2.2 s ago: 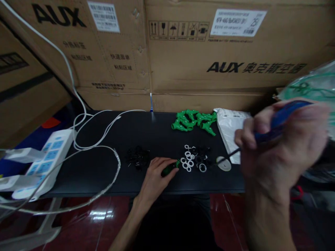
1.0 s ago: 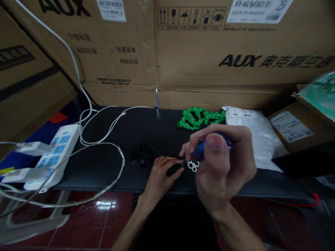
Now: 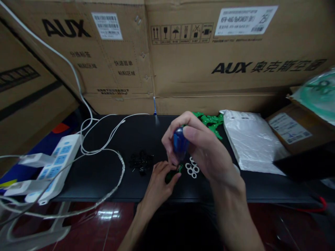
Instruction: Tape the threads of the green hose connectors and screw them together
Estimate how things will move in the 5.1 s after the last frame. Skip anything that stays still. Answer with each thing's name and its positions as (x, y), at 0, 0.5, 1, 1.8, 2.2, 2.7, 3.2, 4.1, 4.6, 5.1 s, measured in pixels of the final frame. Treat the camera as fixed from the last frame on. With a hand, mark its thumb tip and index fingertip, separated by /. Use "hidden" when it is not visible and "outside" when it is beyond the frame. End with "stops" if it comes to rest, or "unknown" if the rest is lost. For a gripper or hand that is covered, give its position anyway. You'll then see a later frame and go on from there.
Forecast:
blue-handled screwdriver: (180, 145) (186, 146) (182, 150) (192, 153) (191, 149) (188, 147) (191, 148) (184, 144) (193, 149) (243, 138)
right hand: (187, 128)/(180, 136) (184, 122)/(183, 133) (178, 125)/(175, 142) (186, 125)/(182, 136) (195, 124)/(176, 142) (198, 133)/(177, 145) (199, 136)/(172, 142) (156, 153)/(165, 144) (157, 154)/(167, 147) (214, 124)/(210, 133)

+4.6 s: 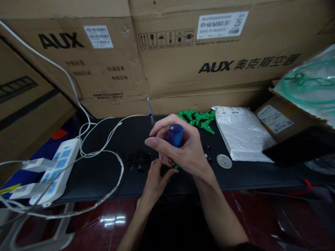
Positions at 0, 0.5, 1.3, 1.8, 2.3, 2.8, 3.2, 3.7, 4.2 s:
blue-handled screwdriver: (175, 137) (211, 124) (181, 170) (179, 170) (177, 172) (172, 174) (180, 160) (164, 163) (187, 166)
small black valve lever: hidden hidden hidden hidden (156, 161) (141, 161) (142, 163) (138, 167) (136, 173)
left hand: (172, 167)/(170, 166) (174, 171)/(176, 168) (173, 172)/(178, 164) (167, 168)/(175, 161) (153, 161)/(159, 156) (143, 164)/(143, 156) (144, 166)/(141, 158) (145, 166)/(141, 159) (143, 169)/(142, 162)
right hand: (145, 143)/(153, 138) (186, 114)/(188, 123) (174, 170)/(172, 163) (173, 169)/(169, 163) unknown

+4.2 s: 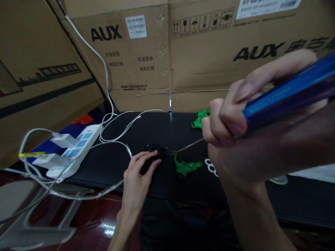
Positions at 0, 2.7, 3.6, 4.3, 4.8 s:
blue-handled screwdriver: (259, 113) (169, 107) (190, 104) (200, 107) (194, 97)
green Y-shaped hose connector: (184, 167) (189, 167) (190, 167) (189, 164) (189, 167)
small black valve lever: (150, 162) (175, 162) (176, 164) (177, 161) (178, 162)
left hand: (158, 160)/(157, 152) (184, 161)/(187, 157) (185, 163)/(185, 159) (180, 162)/(185, 160) (181, 161)/(187, 160)

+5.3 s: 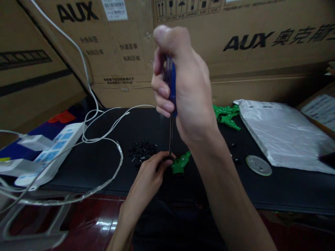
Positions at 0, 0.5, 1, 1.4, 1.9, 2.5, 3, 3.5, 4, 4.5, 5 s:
blue-handled screwdriver: (171, 98) (159, 91) (168, 90) (166, 99) (161, 96) (163, 95) (167, 94) (165, 94) (165, 93) (162, 93) (169, 90)
right hand: (158, 32)/(165, 66) (132, 28)/(142, 66) unknown

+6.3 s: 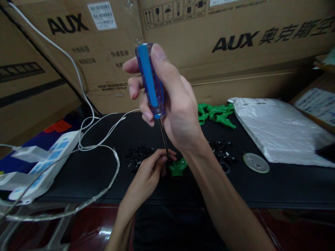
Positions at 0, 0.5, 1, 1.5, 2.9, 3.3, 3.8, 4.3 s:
blue-handled screwdriver: (154, 98) (157, 92) (163, 88) (163, 87) (186, 165) (185, 166) (158, 165) (146, 165)
left hand: (166, 156)/(174, 157) (166, 157)/(171, 161) (167, 157)/(171, 162) (169, 160)/(168, 155) (170, 157)/(176, 160) (139, 154)/(145, 151) (139, 162)/(144, 160) (128, 161)/(130, 174)

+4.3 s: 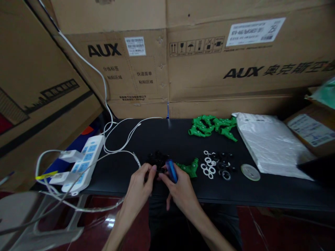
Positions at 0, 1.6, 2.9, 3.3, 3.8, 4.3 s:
blue-handled screwdriver: (172, 172) (298, 169) (280, 166) stops
green Y-shaped hose connector: (189, 169) (189, 169) (189, 169) (189, 169) (188, 167) (183, 160)
left hand: (156, 167)/(156, 177) (172, 175)/(166, 170) (176, 158)/(177, 151) (173, 154)/(172, 150) (190, 180)/(197, 172) (188, 169)/(192, 162)
right hand: (158, 173)/(160, 169) (301, 180)/(289, 173) (243, 179)/(235, 170) (242, 186)/(234, 176) (211, 187)/(202, 178) (204, 168)/(198, 157)

